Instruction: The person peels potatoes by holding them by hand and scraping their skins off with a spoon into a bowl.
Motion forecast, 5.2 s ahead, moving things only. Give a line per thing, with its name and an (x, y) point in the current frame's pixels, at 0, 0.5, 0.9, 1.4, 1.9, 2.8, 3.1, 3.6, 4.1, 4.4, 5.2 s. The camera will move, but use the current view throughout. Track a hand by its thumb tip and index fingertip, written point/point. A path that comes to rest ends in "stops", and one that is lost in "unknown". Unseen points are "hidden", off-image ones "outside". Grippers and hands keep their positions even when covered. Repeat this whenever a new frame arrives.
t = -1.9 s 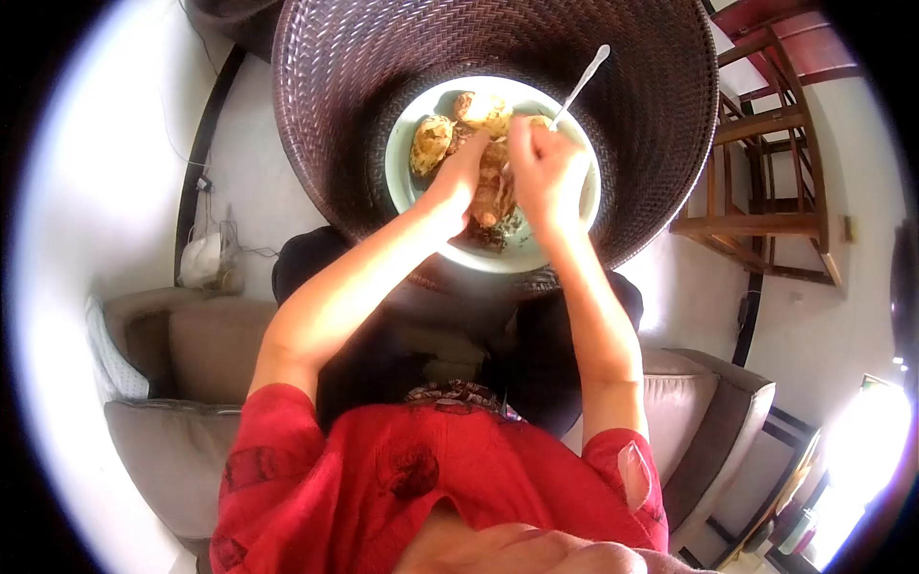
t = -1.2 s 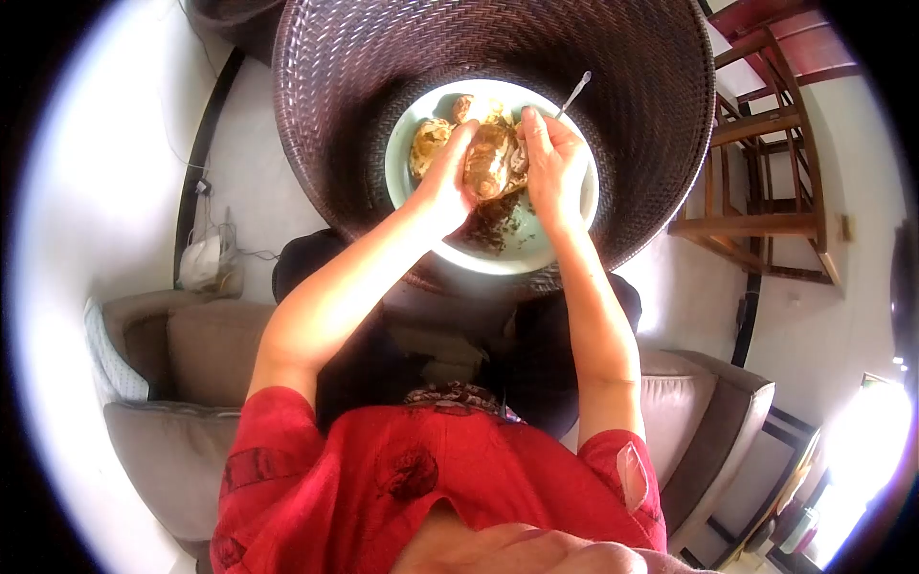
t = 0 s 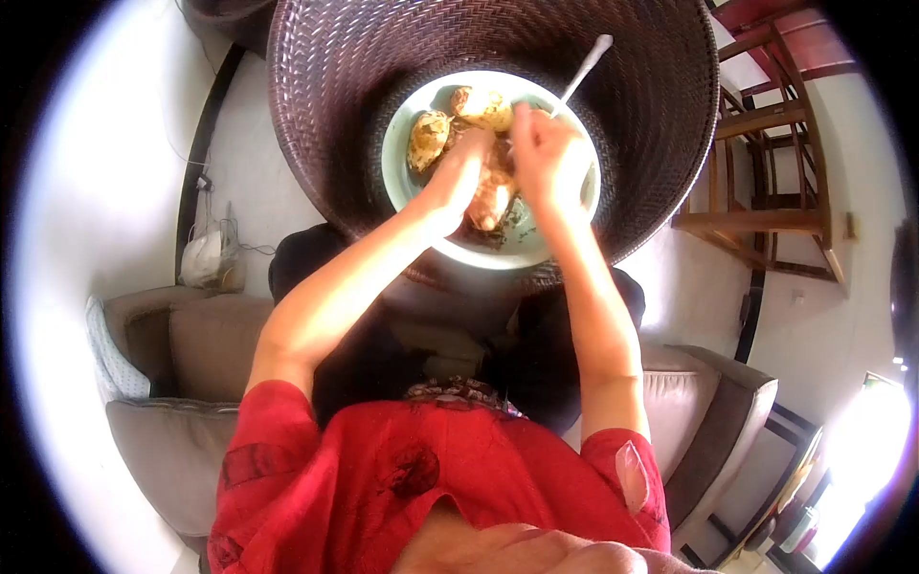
metal spoon: (556, 109) (580, 108) (562, 111) (573, 109) (553, 123) (581, 112) (581, 115) (557, 113) (571, 112) stops
large oblong potato: (491, 192) (500, 194) (493, 164) (496, 183) (488, 185) (493, 185) (496, 189) (492, 194) (486, 178) (485, 180) (488, 188)
left hand: (490, 140)/(508, 150) (495, 139)/(508, 141) (479, 121)/(500, 122) (484, 129)/(505, 130) (484, 129)/(504, 136) (487, 126)/(509, 141) (486, 132)/(508, 148) (491, 139)/(511, 146) (479, 120)/(507, 133) (479, 125)/(505, 135) (484, 139)/(507, 153)
right hand: (520, 112)/(525, 137) (545, 98)/(544, 127) (526, 111)/(518, 132) (532, 103)/(533, 132) (499, 133)/(505, 157) (542, 105)/(542, 132) (544, 108)/(543, 136) (523, 115)/(526, 139) (545, 103)/(530, 129) (521, 115)/(526, 141) (530, 110)/(533, 137)

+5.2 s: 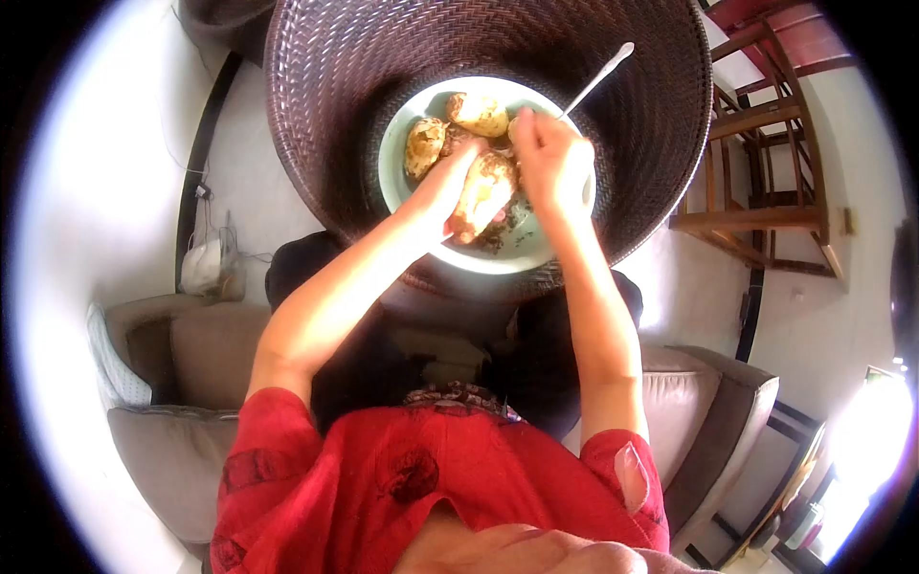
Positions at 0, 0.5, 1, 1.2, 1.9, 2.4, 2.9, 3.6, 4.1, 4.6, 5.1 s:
metal spoon: (564, 113) (571, 114) (567, 112) (551, 113) (575, 131) (578, 118) (557, 132) (565, 121) (583, 127) stops
left hand: (478, 144)/(502, 158) (470, 132)/(502, 146) (480, 129)/(514, 144) (477, 132)/(506, 150) (480, 128)/(503, 138) (481, 131)/(504, 147) (477, 131)/(505, 149) (484, 137)/(505, 157) (476, 126)/(505, 138) (479, 124)/(507, 139) (487, 136)/(507, 147)
right hand: (523, 115)/(527, 142) (543, 108)/(536, 145) (523, 114)/(521, 125) (514, 117)/(515, 136) (507, 131)/(518, 157) (525, 113)/(528, 138) (502, 136)/(509, 158) (514, 123)/(513, 146) (534, 114)/(527, 138) (524, 122)/(518, 147) (533, 116)/(529, 138)

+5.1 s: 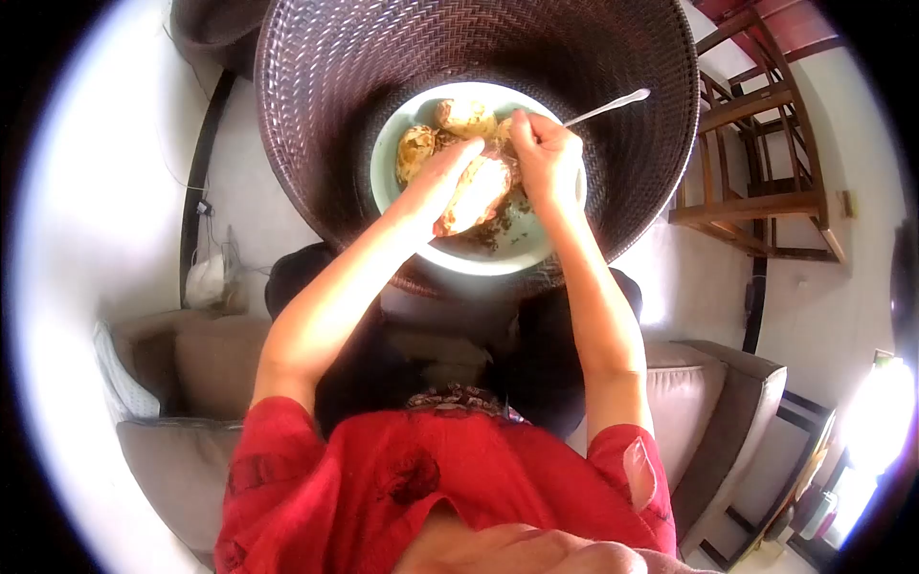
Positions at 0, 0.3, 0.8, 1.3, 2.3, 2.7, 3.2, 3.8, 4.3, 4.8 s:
metal spoon: (570, 123) (570, 125) (555, 122) (570, 131) (560, 121) (534, 124) (538, 116) (553, 114) (538, 114) (556, 116)
large oblong potato: (475, 194) (475, 196) (472, 193) (471, 186) (470, 190) (458, 178) (464, 186) (465, 192) (462, 190) (469, 198)
left hand: (473, 140)/(494, 150) (473, 142)/(492, 153) (465, 134)/(495, 148) (459, 133)/(494, 147) (462, 134)/(492, 148) (448, 129)/(483, 148) (455, 138)/(483, 150) (459, 140)/(488, 158) (452, 137)/(492, 155) (470, 143)/(503, 154)
right hand: (517, 118)/(515, 140) (516, 116)/(515, 136) (505, 127)/(506, 151) (517, 120)/(513, 151) (512, 111)/(508, 139) (475, 138)/(483, 155) (482, 130)/(488, 156) (503, 113)/(508, 139) (488, 132)/(497, 159) (527, 105)/(505, 129)

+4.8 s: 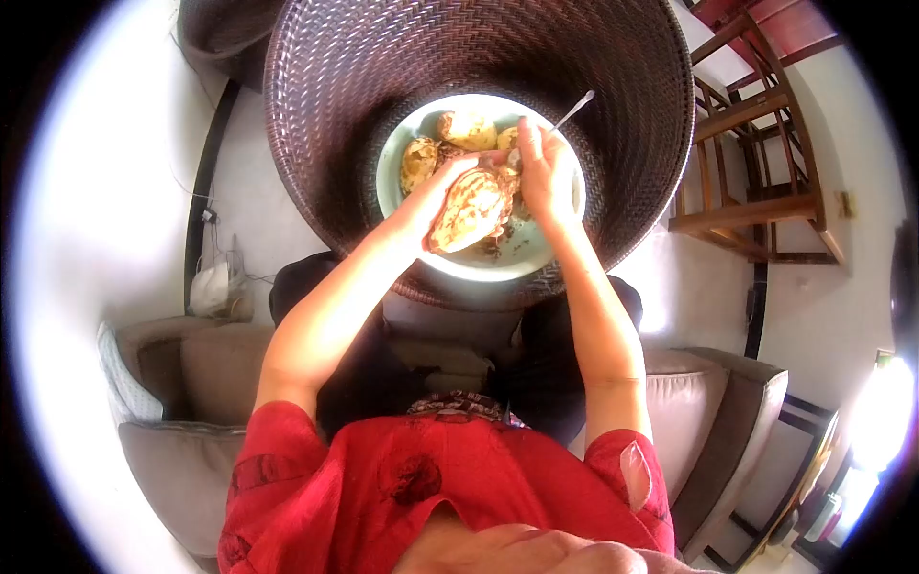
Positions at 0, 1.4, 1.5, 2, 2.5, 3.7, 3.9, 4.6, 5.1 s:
metal spoon: (553, 128) (540, 136) (565, 126) (552, 127) (565, 119) (533, 128) (577, 116) (557, 125) (572, 118)
large oblong potato: (471, 208) (469, 202) (471, 202) (471, 204) (478, 209) (473, 210) (482, 208) (490, 205) (494, 204)
left hand: (471, 155)/(503, 165) (456, 151)/(490, 162) (466, 151)/(496, 172) (461, 147)/(495, 161) (468, 159)/(503, 175) (461, 154)/(499, 163) (476, 159)/(506, 180) (507, 207)/(500, 163) (512, 226)/(504, 169)
right hand: (525, 118)/(504, 141) (498, 140)/(500, 165) (529, 127)/(521, 145) (516, 131)/(508, 158) (531, 121)/(530, 145) (498, 141)/(499, 168) (547, 106)/(548, 140) (525, 128)/(521, 154) (542, 114)/(539, 139)

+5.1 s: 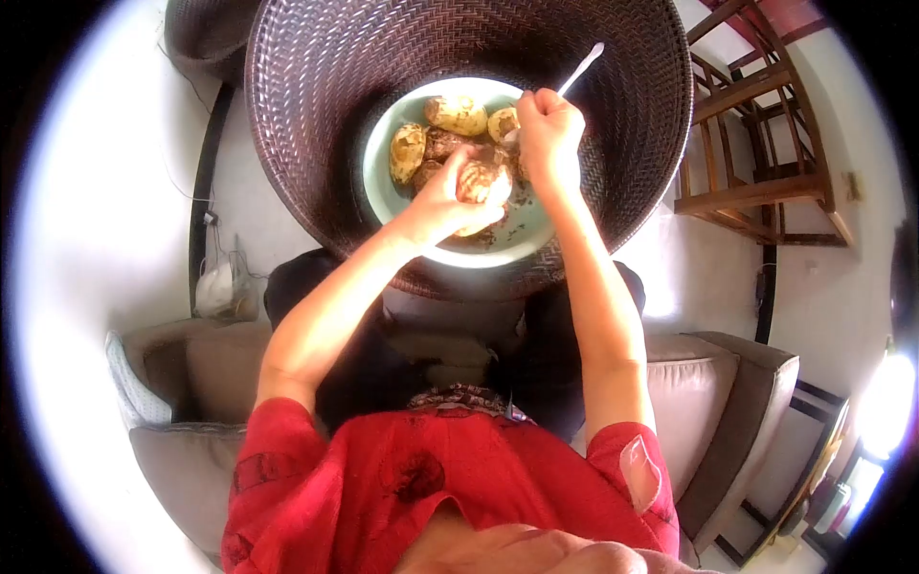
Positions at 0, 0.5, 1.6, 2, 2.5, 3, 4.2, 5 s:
metal spoon: (557, 96) (533, 104) (533, 107) (549, 101) (523, 114) (551, 101) (533, 110) (525, 106)
large oblong potato: (481, 191) (479, 187) (461, 199) (471, 206) (469, 204) (473, 208) (479, 182) (478, 187)
left hand: (499, 213)/(490, 154) (493, 201)/(482, 150) (450, 138)/(474, 140) (460, 149)/(485, 158) (454, 145)/(482, 150) (460, 146)/(486, 161) (504, 197)/(482, 152) (501, 197)/(477, 152)
right hand: (526, 95)/(524, 120) (499, 118)/(501, 142) (504, 115)/(506, 144) (517, 101)/(516, 130) (490, 125)/(488, 150) (517, 107)/(512, 129) (484, 114)/(488, 141) (497, 107)/(492, 138)

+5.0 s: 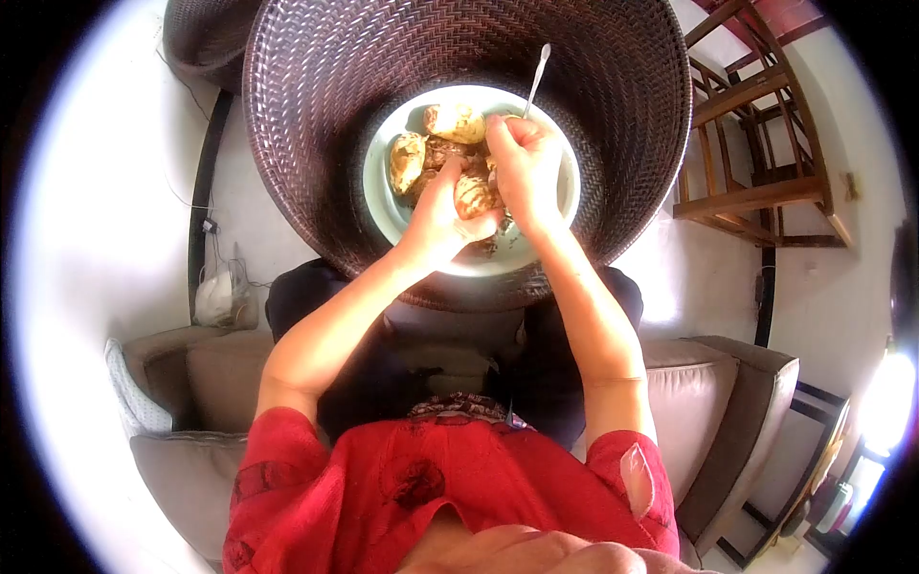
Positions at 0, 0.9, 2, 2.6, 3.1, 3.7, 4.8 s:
metal spoon: (524, 116) (511, 118) (515, 112) (537, 106) (531, 96) (492, 124) (531, 102)
left hand: (501, 208)/(477, 163) (503, 226)/(482, 173) (498, 218)/(484, 185) (492, 209)/(480, 173) (501, 212)/(487, 184) (491, 215)/(472, 161) (493, 206)/(472, 179)
right hand: (496, 118)/(492, 150) (491, 129)/(490, 149) (484, 125)/(490, 151) (513, 100)/(503, 130) (497, 100)/(510, 130) (464, 138)/(479, 157) (502, 104)/(502, 127)

